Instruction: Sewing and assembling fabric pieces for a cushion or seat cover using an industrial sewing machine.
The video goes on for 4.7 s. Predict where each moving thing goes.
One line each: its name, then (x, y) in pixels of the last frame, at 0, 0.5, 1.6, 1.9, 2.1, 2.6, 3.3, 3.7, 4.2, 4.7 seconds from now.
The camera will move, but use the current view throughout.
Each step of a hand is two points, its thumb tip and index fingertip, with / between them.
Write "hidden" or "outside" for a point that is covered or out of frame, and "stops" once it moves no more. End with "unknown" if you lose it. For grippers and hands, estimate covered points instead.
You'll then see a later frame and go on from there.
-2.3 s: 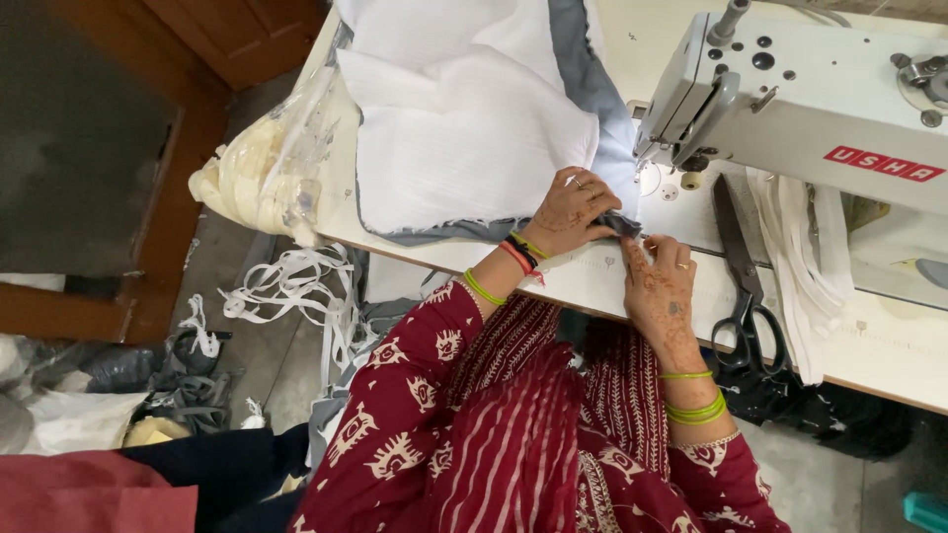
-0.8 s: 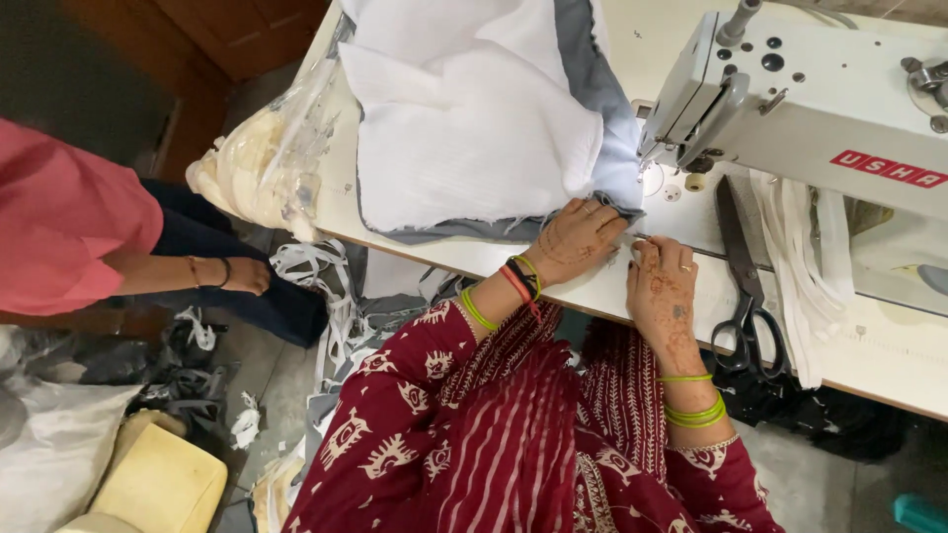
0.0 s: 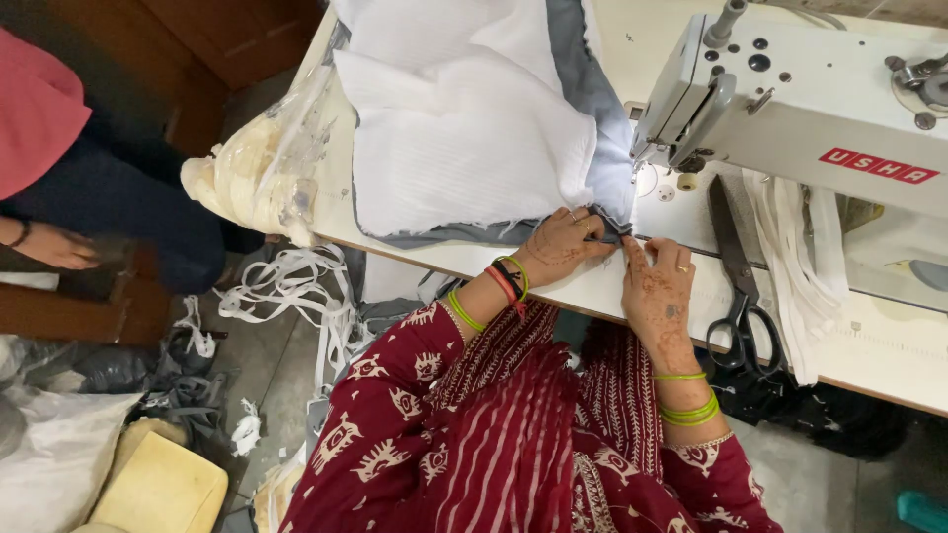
white and grey fabric cover: (474, 126) (479, 123) (476, 119) (474, 117) (474, 116) (472, 111) (469, 105) stops
left hand: (600, 256)/(611, 256) (615, 255)/(623, 245) (628, 231)/(628, 228) (621, 230)/(627, 220) (617, 231)/(619, 230) (615, 240)/(616, 240) (618, 210)/(624, 208) (613, 194)/(635, 193) stops
right hand: (632, 267)/(626, 237) (632, 265)/(630, 240) (631, 269)/(624, 243) (629, 268)/(624, 243) (650, 281)/(642, 256) outside outside outside (933, 340)/(912, 326) outside

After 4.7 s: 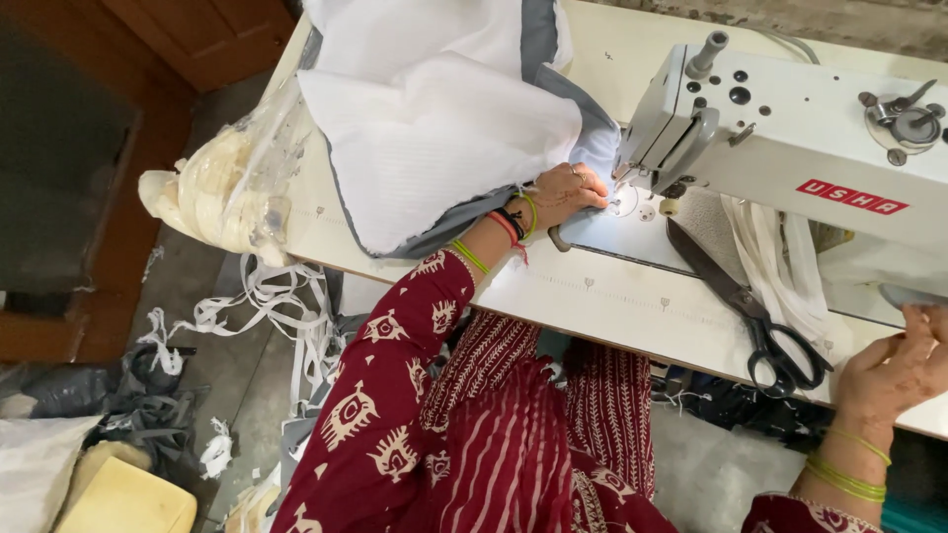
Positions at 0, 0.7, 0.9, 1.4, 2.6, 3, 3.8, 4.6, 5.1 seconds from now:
white and grey fabric cover: (447, 118) (444, 117) (431, 120) (436, 124) (444, 214) (441, 207) (435, 259) (452, 266) (452, 259)
large black tailor's scissors: (752, 312) (744, 317) (724, 320) (618, 308) (729, 320) stops
left hand: (590, 206)/(603, 208) (590, 194)/(601, 183) (578, 197)/(592, 183) (576, 202)/(587, 186) (434, 378)/(443, 363) (485, 238)/(471, 195) (539, 265)/(528, 226) (528, 280)/(520, 274) (613, 280)/(634, 268)
right hand: (902, 340)/(900, 315) (784, 375)/(793, 348) (759, 377)/(767, 361) (675, 320)/(633, 338) (601, 365)/(596, 334) (549, 384)/(543, 351) (519, 412)/(512, 400) (625, 253)/(628, 252) (632, 256)/(631, 246)

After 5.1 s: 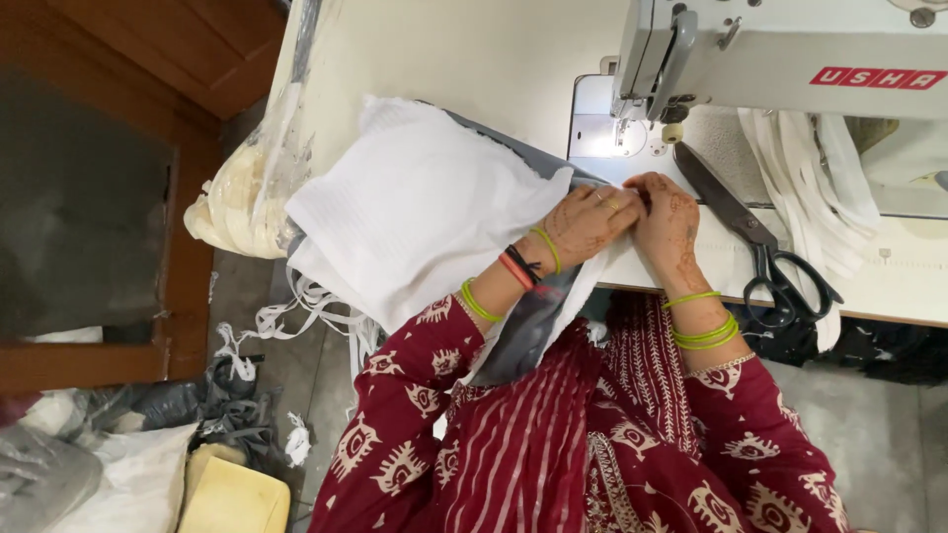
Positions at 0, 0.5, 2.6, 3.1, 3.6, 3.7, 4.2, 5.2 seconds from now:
left hand: (612, 225)/(632, 209) (588, 248)/(610, 208) (596, 223)/(595, 173) (600, 220)/(601, 172) (599, 216)/(610, 178) (599, 216)/(611, 179) (598, 210)/(609, 175) (608, 208)/(622, 173)

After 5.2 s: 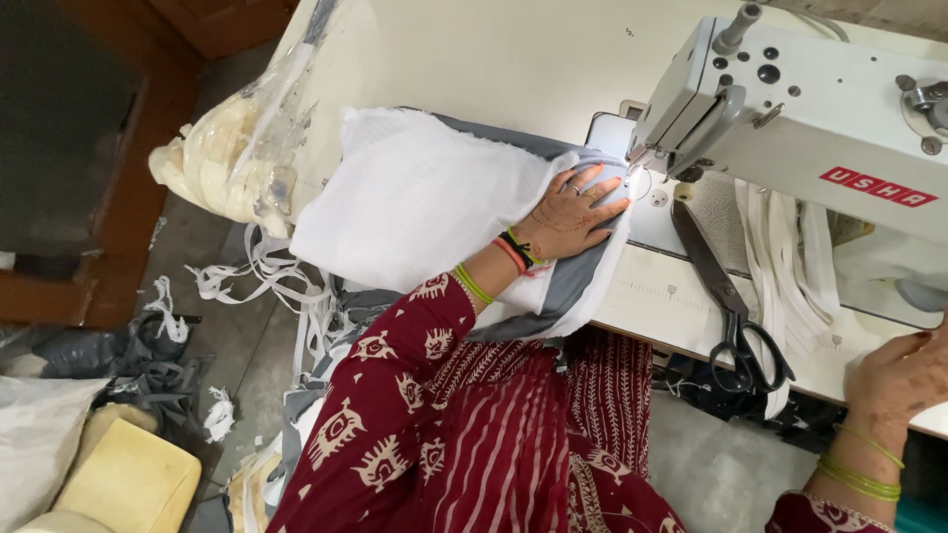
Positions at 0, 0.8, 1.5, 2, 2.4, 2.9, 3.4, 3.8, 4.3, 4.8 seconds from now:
white and grey fabric cover: (459, 212) (459, 206) (462, 199) (458, 194) (455, 191) (457, 191) (460, 187) (458, 197) (455, 208) (448, 206)
large black tailor's scissors: (733, 303) (733, 303) (733, 303) (733, 303) (733, 303) (733, 303) (733, 304) (737, 303) (659, 323) (620, 290)
left hand: (610, 231)/(629, 201) (587, 226)/(615, 217) (612, 243)/(613, 200) (582, 220)/(607, 203) (580, 210)/(606, 192) (579, 212)/(608, 198) (585, 187)/(608, 174) (574, 210)/(591, 182) (573, 223)/(591, 190) (564, 213)/(583, 180)

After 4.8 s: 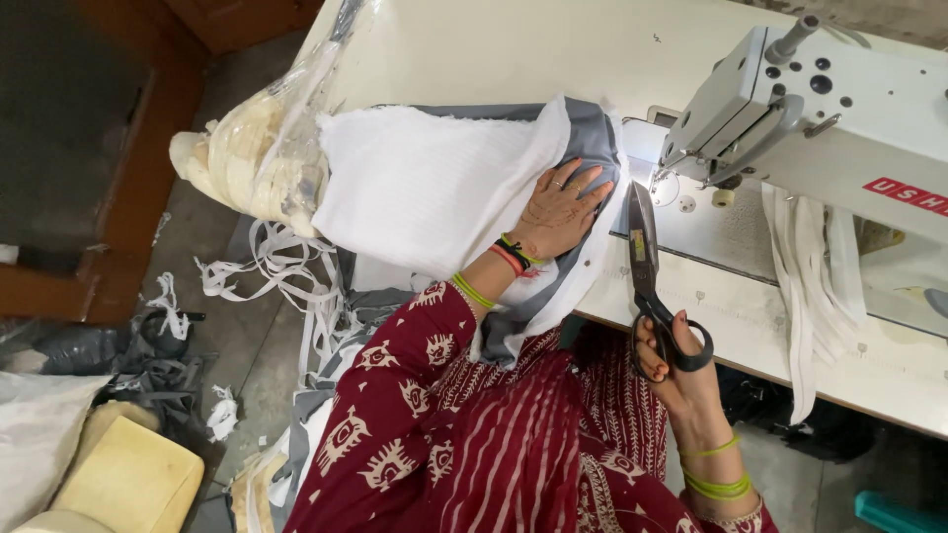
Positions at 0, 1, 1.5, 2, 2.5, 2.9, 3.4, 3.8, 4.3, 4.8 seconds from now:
white and grey fabric cover: (471, 204) (487, 218) (526, 262) (531, 293) (532, 302) (536, 298) (549, 305) (545, 309) (544, 334) (533, 341)
large black tailor's scissors: (646, 296) (797, 330) stops
left hand: (589, 216)/(609, 184) (591, 217)/(604, 201) (594, 371)/(587, 362) (592, 421)/(580, 418) (592, 423)/(579, 421) (590, 416)/(578, 417) (597, 438)/(591, 429) (585, 422)/(592, 395) (611, 410)/(610, 380) (567, 409)/(575, 397)
right hand: (690, 312)/(651, 327) (597, 316)/(602, 303) (593, 385)/(595, 384) (597, 431)/(598, 434) (606, 436)/(609, 437) (598, 431)/(600, 429) (608, 429)/(608, 410) (594, 445)/(603, 435) (585, 455)/(611, 418) (617, 438)/(612, 425)

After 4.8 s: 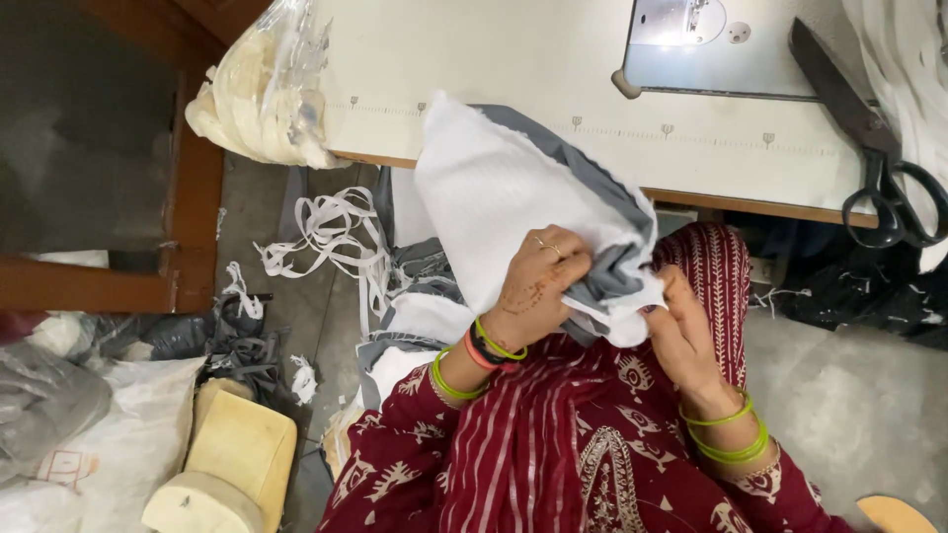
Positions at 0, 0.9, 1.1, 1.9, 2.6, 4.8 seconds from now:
white and grey fabric cover: (536, 219) (558, 261) (577, 279) (422, 243) (261, 420) (406, 416)
left hand: (581, 283)/(586, 267) (584, 302)/(578, 281) (601, 292)/(591, 281) (396, 243)/(390, 216) (247, 437)/(214, 431) (472, 296)/(467, 282)
right hand: (649, 310)/(642, 297) (640, 318)/(638, 302) (661, 303)/(641, 276) (513, 381)/(491, 356) (553, 233)/(538, 219) (733, 204)/(770, 150)

